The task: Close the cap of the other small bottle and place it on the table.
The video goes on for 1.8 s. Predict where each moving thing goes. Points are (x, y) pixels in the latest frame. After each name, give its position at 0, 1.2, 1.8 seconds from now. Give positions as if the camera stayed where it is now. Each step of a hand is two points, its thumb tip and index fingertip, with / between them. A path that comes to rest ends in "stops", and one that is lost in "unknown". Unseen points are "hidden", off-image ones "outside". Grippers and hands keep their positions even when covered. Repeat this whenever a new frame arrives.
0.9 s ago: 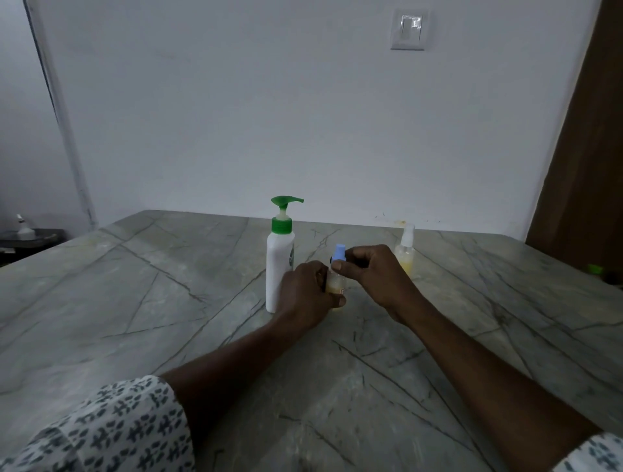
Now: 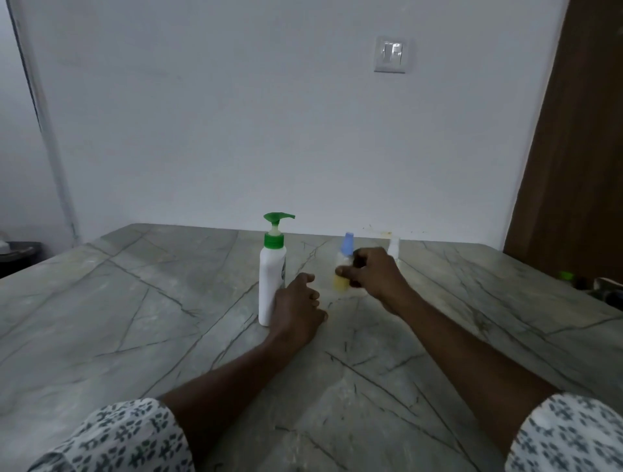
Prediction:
white soap bottle with green pump: (273, 275) (273, 269) (289, 254)
left hand: (329, 315)/(314, 277) (304, 289)/(258, 269) (293, 277)/(283, 250)
right hand: (335, 270)/(343, 269) (351, 289)/(364, 281) (373, 296)/(374, 290)

